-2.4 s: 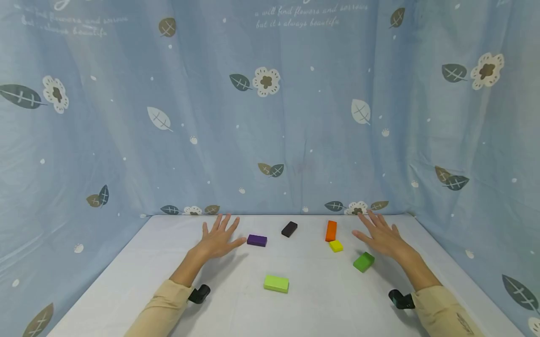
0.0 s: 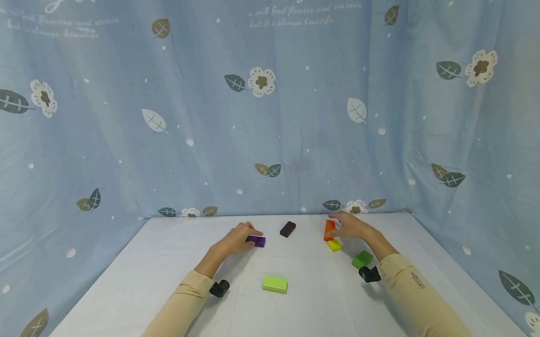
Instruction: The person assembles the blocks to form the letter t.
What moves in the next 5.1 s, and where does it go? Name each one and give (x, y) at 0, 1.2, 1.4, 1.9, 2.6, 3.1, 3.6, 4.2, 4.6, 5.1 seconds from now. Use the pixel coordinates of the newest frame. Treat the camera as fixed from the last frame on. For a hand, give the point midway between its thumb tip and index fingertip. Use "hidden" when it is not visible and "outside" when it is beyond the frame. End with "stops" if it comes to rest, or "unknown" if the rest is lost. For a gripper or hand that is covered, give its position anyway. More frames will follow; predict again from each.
right hand: (327, 227) (326, 231) (325, 231) (325, 231) (325, 232) (325, 232) (326, 231) (323, 229) (320, 230) (316, 233)

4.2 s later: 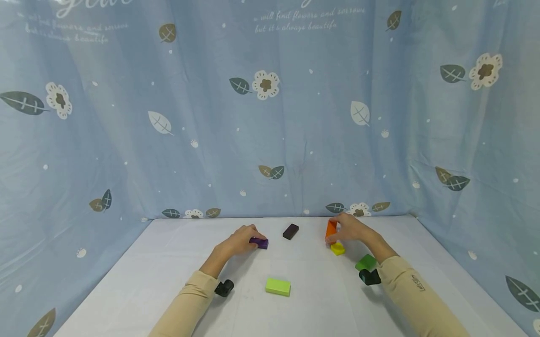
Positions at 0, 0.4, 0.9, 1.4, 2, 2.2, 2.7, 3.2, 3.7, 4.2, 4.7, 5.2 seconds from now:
orange block: (331, 230) (327, 230) (323, 234) (321, 237) (317, 240) (315, 241) (312, 245) (309, 250) (305, 256) (300, 261) (298, 262) (296, 262)
right hand: (327, 231) (323, 232) (319, 235) (316, 239) (313, 243) (311, 244) (307, 248) (304, 254) (300, 260) (295, 265) (292, 265) (291, 265)

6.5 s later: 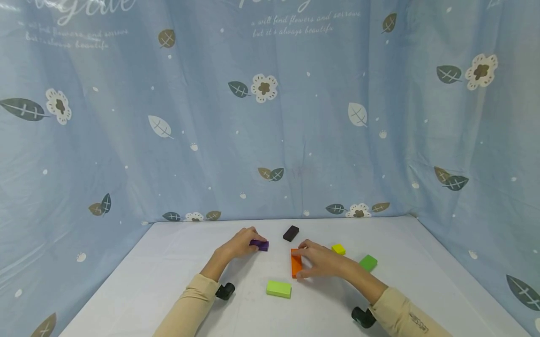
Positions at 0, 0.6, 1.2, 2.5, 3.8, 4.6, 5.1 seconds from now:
purple block: (260, 245) (260, 245) (260, 245) (259, 245) (269, 243) (273, 243) (276, 244)
left hand: (259, 247) (259, 248) (258, 248) (257, 247) (268, 245) (273, 245) (276, 246)

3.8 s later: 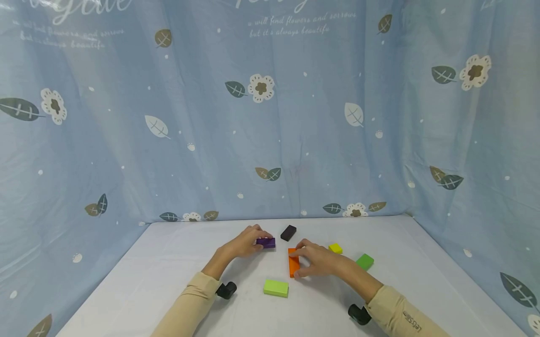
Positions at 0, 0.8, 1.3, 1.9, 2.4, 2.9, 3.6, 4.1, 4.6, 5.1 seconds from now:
purple block: (266, 242) (270, 242) (273, 243) (278, 244) (281, 244) (284, 245) (283, 246) (283, 246) (288, 245) (288, 245)
left hand: (265, 245) (270, 245) (273, 246) (278, 246) (281, 246) (283, 248) (283, 249) (283, 250) (286, 257) (287, 259)

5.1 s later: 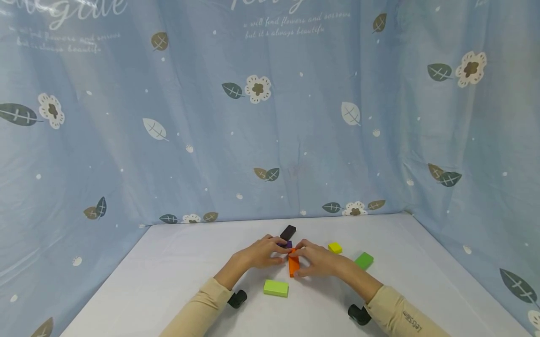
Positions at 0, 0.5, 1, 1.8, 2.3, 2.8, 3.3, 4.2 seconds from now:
right hand: (290, 270) (290, 269) (290, 270) (290, 277) (284, 284) (279, 291) stops

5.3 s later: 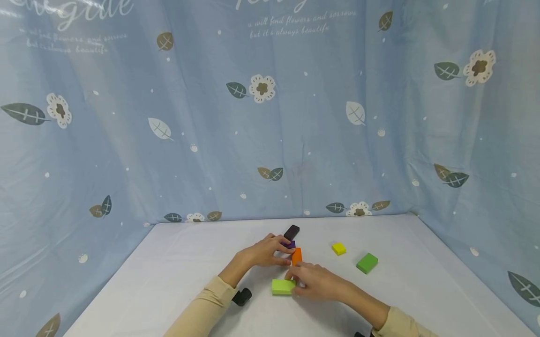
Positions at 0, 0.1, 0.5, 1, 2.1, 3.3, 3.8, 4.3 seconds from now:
light green block: (284, 287) (284, 286) (289, 279) (294, 273) (305, 263) (313, 258) (315, 256) (315, 254)
right hand: (288, 292) (289, 291) (294, 284) (300, 277) (310, 267) (317, 262) stops

